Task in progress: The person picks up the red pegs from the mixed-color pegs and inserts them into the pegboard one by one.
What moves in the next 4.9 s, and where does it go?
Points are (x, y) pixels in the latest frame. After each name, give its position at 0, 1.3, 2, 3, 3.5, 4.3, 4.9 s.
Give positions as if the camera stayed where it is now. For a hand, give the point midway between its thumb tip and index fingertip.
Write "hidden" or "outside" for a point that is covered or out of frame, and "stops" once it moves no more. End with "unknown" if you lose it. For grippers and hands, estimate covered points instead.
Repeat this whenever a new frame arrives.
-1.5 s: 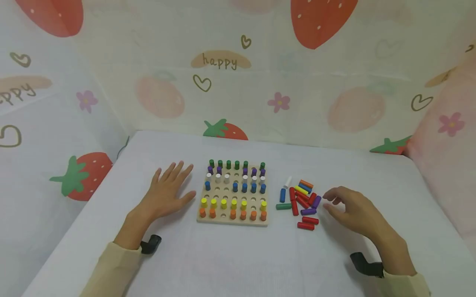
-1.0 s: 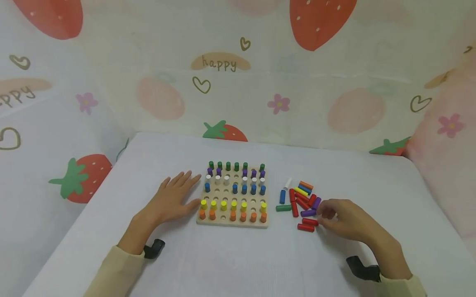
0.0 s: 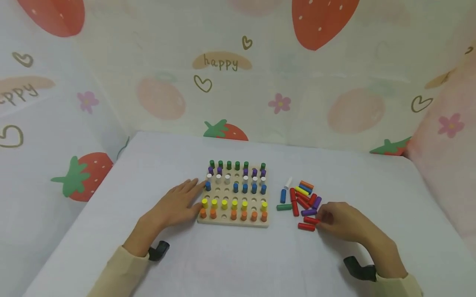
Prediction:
red peg: (311, 220) (311, 215) (292, 205) (262, 198) (252, 196) (229, 194) (219, 190)
right hand: (309, 220) (302, 211) (284, 203) (257, 194) (245, 192) (225, 189) (215, 189)

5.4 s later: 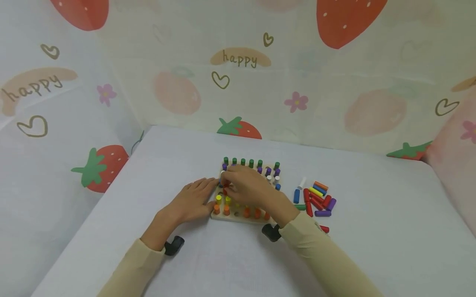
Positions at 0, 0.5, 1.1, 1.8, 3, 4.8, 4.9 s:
right hand: (223, 186) (218, 186) (217, 187) (234, 191) (287, 200) (315, 227) (315, 227)

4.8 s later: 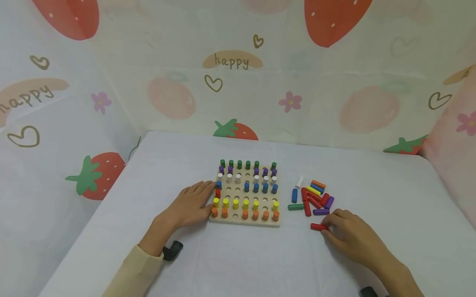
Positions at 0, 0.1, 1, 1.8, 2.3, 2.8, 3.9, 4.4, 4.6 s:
red peg: (319, 227) (319, 227) (322, 223) (312, 220) (302, 214) (289, 201) (262, 192) (248, 191) (243, 190)
right hand: (313, 226) (314, 226) (317, 221) (302, 219) (294, 211) (282, 199) (255, 190) (242, 189) (236, 190)

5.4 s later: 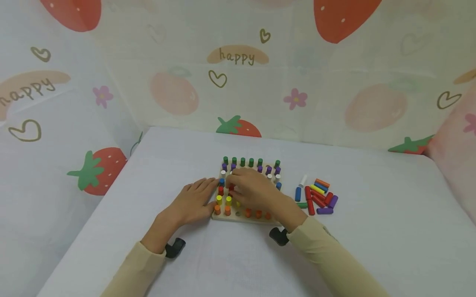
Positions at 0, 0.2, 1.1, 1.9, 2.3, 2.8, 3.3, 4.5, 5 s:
right hand: (226, 189) (225, 189) (234, 189) (256, 195) (271, 197) (289, 199) (300, 201) (304, 204) (303, 203)

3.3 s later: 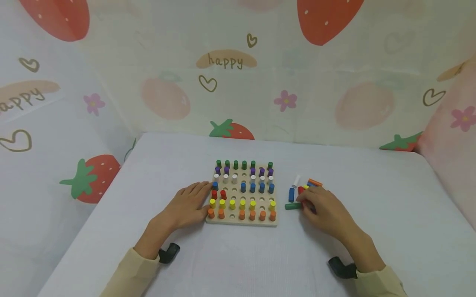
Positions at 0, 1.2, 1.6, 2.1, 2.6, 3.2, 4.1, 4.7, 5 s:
red peg: hidden (302, 205) (301, 204) (303, 203) (304, 204) (301, 202) (279, 197) (266, 195) (260, 194)
right hand: (293, 201) (298, 204) (297, 204) (299, 202) (298, 202) (295, 201) (272, 194) (259, 192) (254, 192)

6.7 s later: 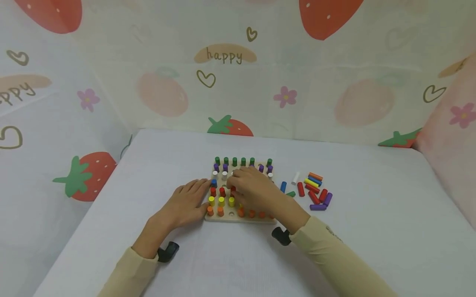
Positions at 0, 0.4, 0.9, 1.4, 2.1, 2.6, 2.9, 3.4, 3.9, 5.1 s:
right hand: (228, 190) (227, 190) (231, 188) (252, 187) (284, 189) (299, 191) (302, 192) (305, 197) stops

